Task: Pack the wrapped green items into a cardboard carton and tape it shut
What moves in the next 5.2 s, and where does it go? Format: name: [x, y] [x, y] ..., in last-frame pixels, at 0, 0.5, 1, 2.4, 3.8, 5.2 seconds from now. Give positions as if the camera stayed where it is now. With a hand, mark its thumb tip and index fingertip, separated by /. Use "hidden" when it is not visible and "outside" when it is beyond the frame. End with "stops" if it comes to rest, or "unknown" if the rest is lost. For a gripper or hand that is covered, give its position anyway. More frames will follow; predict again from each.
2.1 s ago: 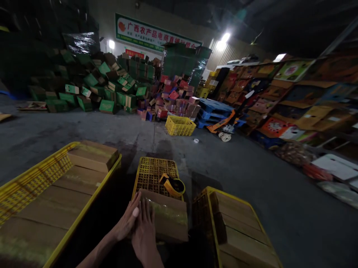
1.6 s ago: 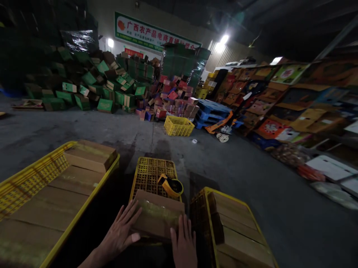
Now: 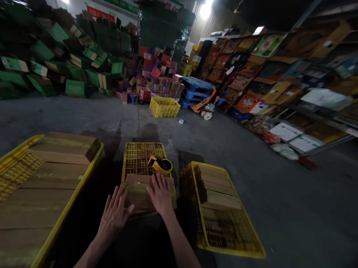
taped brown cardboard carton: [149, 193] [147, 194] [148, 195] [99, 172] [62, 161] hidden
left hand: [131, 204]/[127, 189] [153, 200]/[151, 182] [153, 200]/[150, 182] [48, 172]/[54, 167] [24, 148]/[24, 148] unknown
right hand: [148, 187]/[153, 175] [171, 183]/[175, 178] [176, 202]/[174, 195] [121, 185]/[126, 172] unknown

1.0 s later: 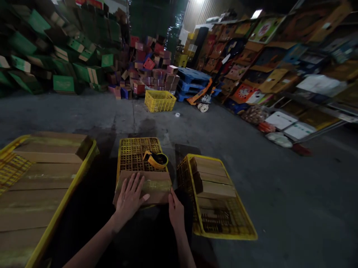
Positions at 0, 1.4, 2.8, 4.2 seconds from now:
taped brown cardboard carton: [143, 188] [90, 169] [53, 160] hidden
left hand: [148, 193]/[144, 176] [32, 172]/[41, 166] [9, 149]/[11, 149] unknown
right hand: [171, 194]/[170, 187] [114, 181]/[119, 168] unknown

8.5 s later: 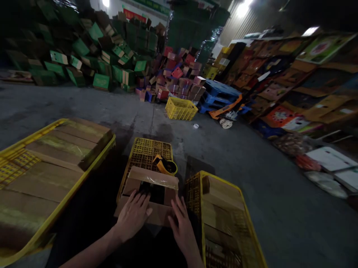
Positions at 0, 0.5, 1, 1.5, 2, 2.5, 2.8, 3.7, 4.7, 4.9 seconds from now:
brown cardboard carton with flaps: [150, 197] [150, 193] [151, 190] [151, 188] [151, 187] [148, 188] [147, 188] [148, 187] [150, 191] [150, 190]
left hand: [151, 206]/[154, 195] [151, 207]/[151, 197] [151, 208]/[152, 197] [154, 204]/[153, 194] [138, 196]/[139, 182] [126, 199]/[123, 177] [122, 188]/[127, 176] [142, 174]/[143, 162] stops
right hand: [171, 214]/[170, 199] [157, 182]/[159, 168] [158, 160]/[160, 151] [151, 161]/[151, 158] [151, 161]/[153, 156] [151, 161]/[153, 156] [151, 161]/[153, 156] [162, 172]/[166, 160] [176, 189]/[182, 180] [167, 182]/[167, 172]

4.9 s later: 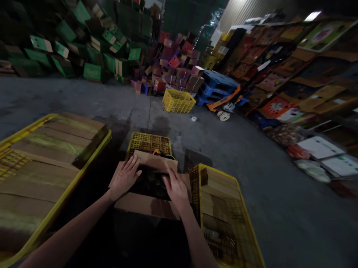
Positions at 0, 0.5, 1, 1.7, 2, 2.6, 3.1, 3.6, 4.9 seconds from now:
plastic-wrapped green item: hidden hidden hidden hidden hidden [149, 176] [145, 170] [139, 169] hidden
left hand: [140, 171]/[141, 159] [134, 167]/[139, 159] [134, 165]/[140, 158] [134, 164]/[139, 158] [135, 166]/[139, 159] [140, 168]/[144, 160] [147, 176]/[141, 155] [138, 165]/[142, 161] [146, 180]/[151, 178]
right hand: [167, 177]/[167, 168] [151, 185]/[153, 177] [138, 181]/[134, 183] [142, 183]/[137, 180] [152, 183]/[146, 183] [154, 168]/[153, 167] [158, 169]/[150, 167] [146, 188]/[144, 181] [164, 190]/[164, 172]

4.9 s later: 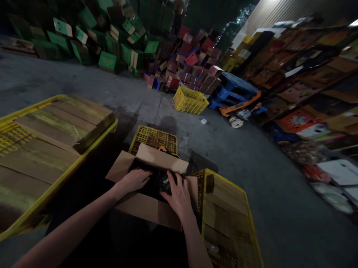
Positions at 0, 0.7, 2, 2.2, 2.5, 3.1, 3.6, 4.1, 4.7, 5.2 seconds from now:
left hand: [148, 177]/[153, 176] [154, 176]/[152, 181] [144, 179]/[141, 179] [143, 179]/[143, 179] [149, 194]/[155, 193] [143, 184]/[152, 174] [151, 183]/[148, 186] [151, 181]/[148, 183] stops
right hand: [167, 191]/[169, 172] [165, 189]/[162, 178] [161, 182]/[156, 175] [161, 196]/[158, 186] [160, 191]/[156, 184] [152, 173]/[150, 172] [162, 200]/[162, 180] [176, 187]/[170, 183] [156, 194]/[153, 176] [154, 198]/[155, 181]

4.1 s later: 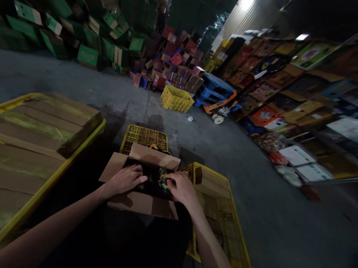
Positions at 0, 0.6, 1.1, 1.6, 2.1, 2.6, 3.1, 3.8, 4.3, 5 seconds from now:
plastic-wrapped green item: hidden hidden hidden [160, 178] [163, 184] [166, 183] [168, 183] [147, 178] [146, 175] [138, 178]
plastic-wrapped green item: hidden hidden hidden hidden hidden hidden hidden hidden [170, 176] [156, 178]
left hand: [146, 177]/[142, 180] [145, 176]/[143, 180] [146, 177]/[143, 180] [146, 176]/[143, 178] [145, 178]/[148, 169] [145, 177]/[148, 168] [146, 176]/[149, 167] [144, 181]/[147, 171] [143, 177]/[148, 160] [142, 169]/[148, 159]
right hand: [169, 180]/[164, 177] [151, 190]/[147, 173] [149, 193]/[149, 177] [159, 183]/[158, 171] [165, 175]/[161, 168] [163, 186]/[157, 180] [169, 187]/[164, 179] [155, 179]/[155, 167] [174, 178]/[172, 175] [164, 171]/[162, 176]

